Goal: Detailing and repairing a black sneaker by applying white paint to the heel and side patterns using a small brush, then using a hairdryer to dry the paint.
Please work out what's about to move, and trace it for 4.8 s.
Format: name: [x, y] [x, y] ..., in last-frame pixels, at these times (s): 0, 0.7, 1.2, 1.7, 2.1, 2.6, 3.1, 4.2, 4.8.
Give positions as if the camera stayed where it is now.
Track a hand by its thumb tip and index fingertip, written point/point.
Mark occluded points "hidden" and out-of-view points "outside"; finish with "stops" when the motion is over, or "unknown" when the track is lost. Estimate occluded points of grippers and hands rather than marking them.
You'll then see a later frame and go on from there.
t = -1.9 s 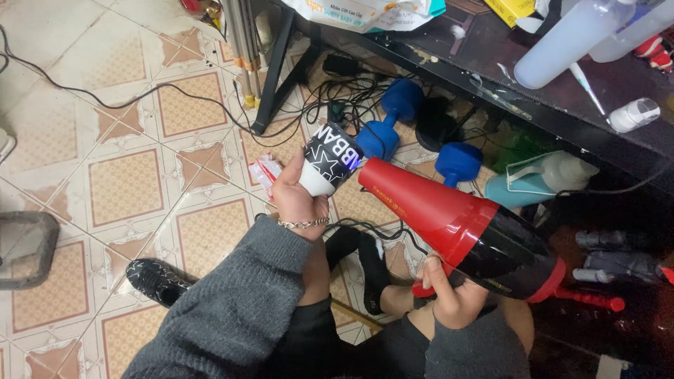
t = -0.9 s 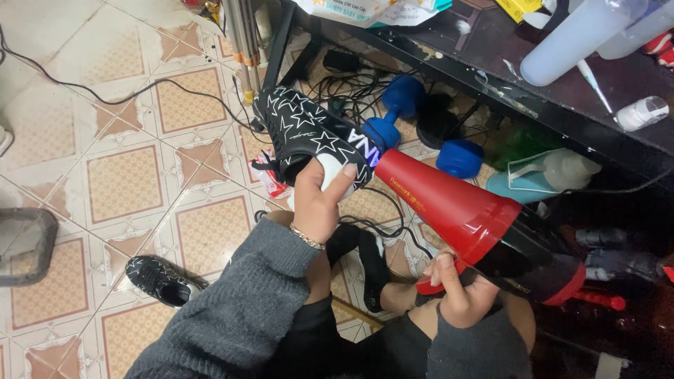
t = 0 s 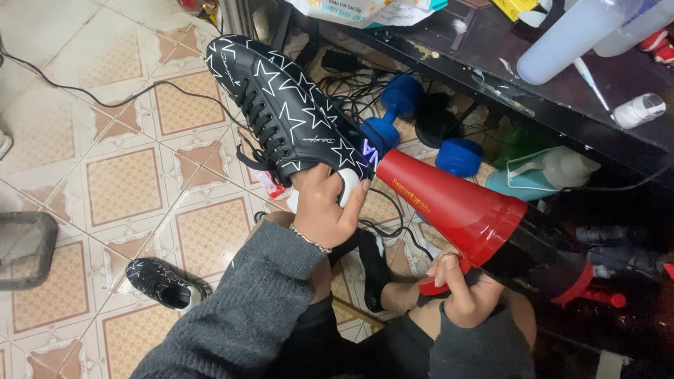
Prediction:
black sneaker with white stars: [292, 114] [288, 112] [288, 112] [290, 120] [292, 126] [300, 140] [316, 149] [307, 150] [310, 148]
red and black hairdryer: [490, 227] [491, 229] [491, 228] [488, 230] [487, 230] [483, 229] [479, 228] [387, 182] [369, 217]
left hand: [363, 185]/[356, 185] [362, 187]/[356, 185] [363, 187]/[356, 185] [358, 184]/[351, 180] [350, 179]/[344, 178] [332, 166]/[333, 165] [315, 157]/[321, 152] [261, 145]/[285, 136] [290, 139]/[304, 137]
right hand: [446, 260]/[472, 223] [447, 259]/[462, 232] [448, 259]/[452, 244] [447, 260]/[454, 241] [445, 262]/[459, 234] [443, 261]/[456, 234] [441, 263]/[449, 241] [378, 203]/[389, 206] [368, 230]/[372, 219]

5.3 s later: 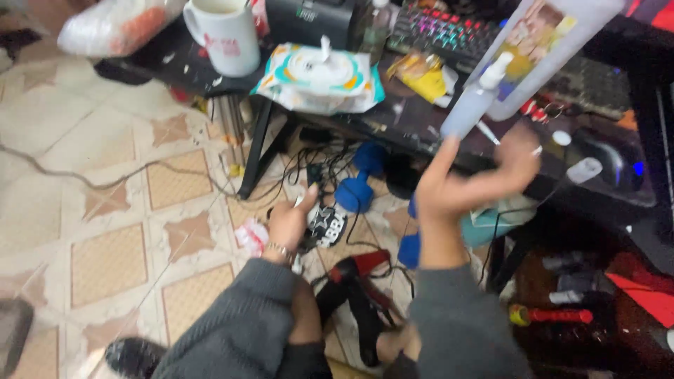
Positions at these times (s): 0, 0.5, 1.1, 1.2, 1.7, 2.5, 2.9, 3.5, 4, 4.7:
black sneaker with white stars: [321, 224] [328, 217] [350, 216] [351, 215] [349, 220] [353, 214] stops
small translucent spray bottle: [473, 103] [483, 161] [409, 264] [407, 260] [396, 256] [409, 253] [412, 251] [419, 250] [433, 246] [486, 101]
left hand: [312, 189]/[306, 221] [324, 199]/[322, 199] [367, 180]/[345, 202] [364, 176]/[343, 198] [356, 172]/[339, 197] [357, 195]/[349, 202] [358, 199]/[350, 204] [357, 209]/[346, 206] [361, 208]/[348, 206] [333, 194]/[340, 199]
right hand: [450, 139]/[506, 140] [457, 166]/[525, 137] [400, 267]/[423, 220] [396, 261]/[420, 219] [392, 259]/[385, 233] [402, 256]/[403, 229] [404, 255]/[412, 226] [408, 254]/[423, 226] [419, 244]/[454, 217] [460, 113]/[526, 74]

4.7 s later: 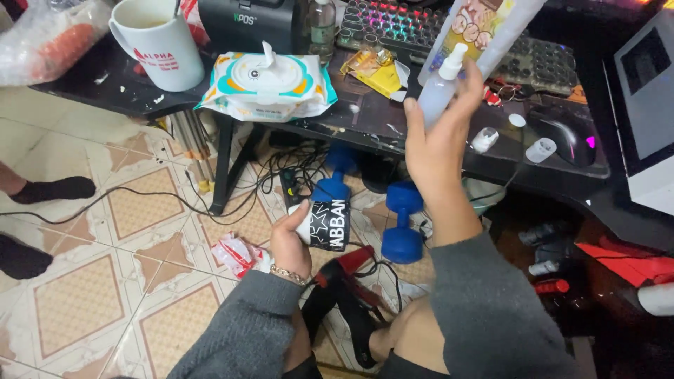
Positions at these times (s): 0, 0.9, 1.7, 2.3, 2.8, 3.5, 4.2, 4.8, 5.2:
black sneaker with white stars: [324, 223] [322, 220] [323, 206] [313, 195] stops
small translucent spray bottle: [439, 92] [422, 116] [422, 116] [422, 116] hidden hidden hidden hidden hidden
left hand: [302, 205]/[310, 210] [302, 200]/[314, 200] [343, 261]/[345, 259] [344, 258]/[334, 271] [346, 262]/[339, 273] stops
right hand: [414, 108]/[471, 62] [445, 246]/[437, 246] [426, 243]/[441, 252] [419, 241]/[437, 252] [409, 243]/[427, 252] stops

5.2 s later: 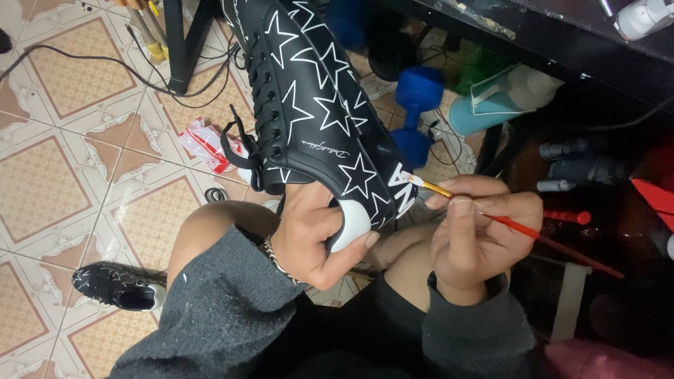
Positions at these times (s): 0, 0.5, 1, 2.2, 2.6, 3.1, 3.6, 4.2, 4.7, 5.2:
black sneaker with white stars: [320, 118] [322, 119] [319, 117] [315, 113] [314, 113] [313, 112] [311, 110] stops
left hand: [364, 232]/[352, 242] [364, 229]/[351, 242] [366, 230]/[352, 242] [361, 237]/[354, 230] [361, 237]/[358, 227] [360, 237]/[360, 225] [359, 237]/[359, 227] [357, 235]/[356, 225] stops
right hand: [466, 194]/[488, 210] [468, 190]/[487, 205] [474, 192]/[494, 207] [465, 206]/[490, 210] [466, 210]/[491, 216] [455, 211]/[480, 214] [464, 207]/[490, 211] [465, 208]/[491, 211] [466, 211]/[491, 212] [463, 215]/[489, 217]

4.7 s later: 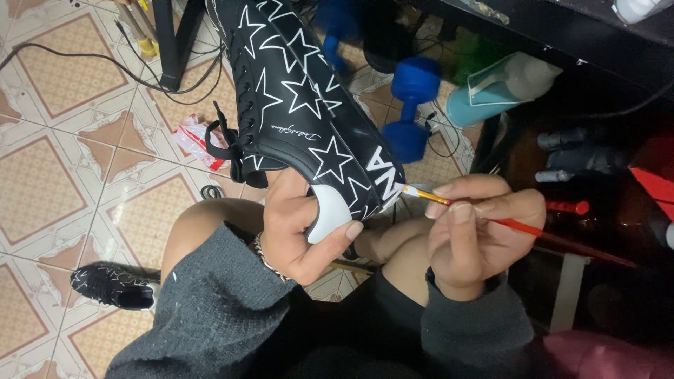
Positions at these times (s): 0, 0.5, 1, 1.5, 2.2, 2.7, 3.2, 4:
black sneaker with white stars: [299, 103] [299, 103] [301, 104] [301, 105] [298, 103] [298, 104] [300, 105] [310, 126]
small red-handled paintbrush: [513, 225] [513, 229] [511, 232] [509, 232] [513, 227] [512, 228] [513, 233] [501, 238]
left hand: [350, 231]/[346, 222] [349, 230]/[349, 219] [349, 228]/[347, 220] [348, 228]/[344, 222] [346, 229]/[343, 220] [345, 227]/[343, 220] [346, 227]/[341, 221] [336, 219]/[337, 208]
right hand: [462, 206]/[488, 207] [459, 210]/[485, 212] [456, 213]/[483, 216] [457, 213]/[483, 213] [462, 204]/[489, 210] [462, 206]/[488, 210] [460, 208]/[488, 213] [446, 213]/[477, 218]

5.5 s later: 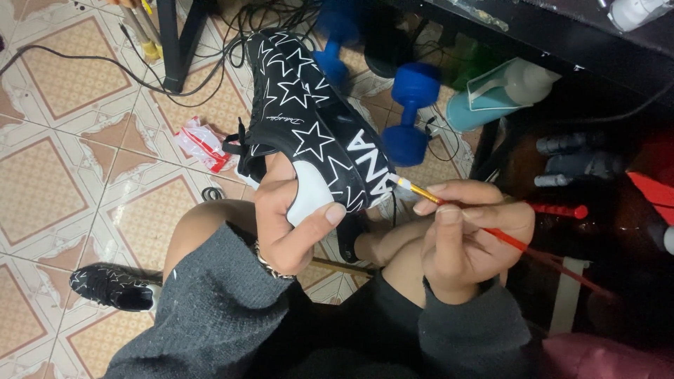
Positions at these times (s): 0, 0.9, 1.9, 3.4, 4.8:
small red-handled paintbrush: [499, 236] [499, 237] [501, 241] [501, 242] [494, 248]
right hand: [446, 208]/[478, 211] [443, 209]/[477, 213] [443, 212]/[478, 215] [443, 213]/[479, 216] [433, 220]/[472, 220]

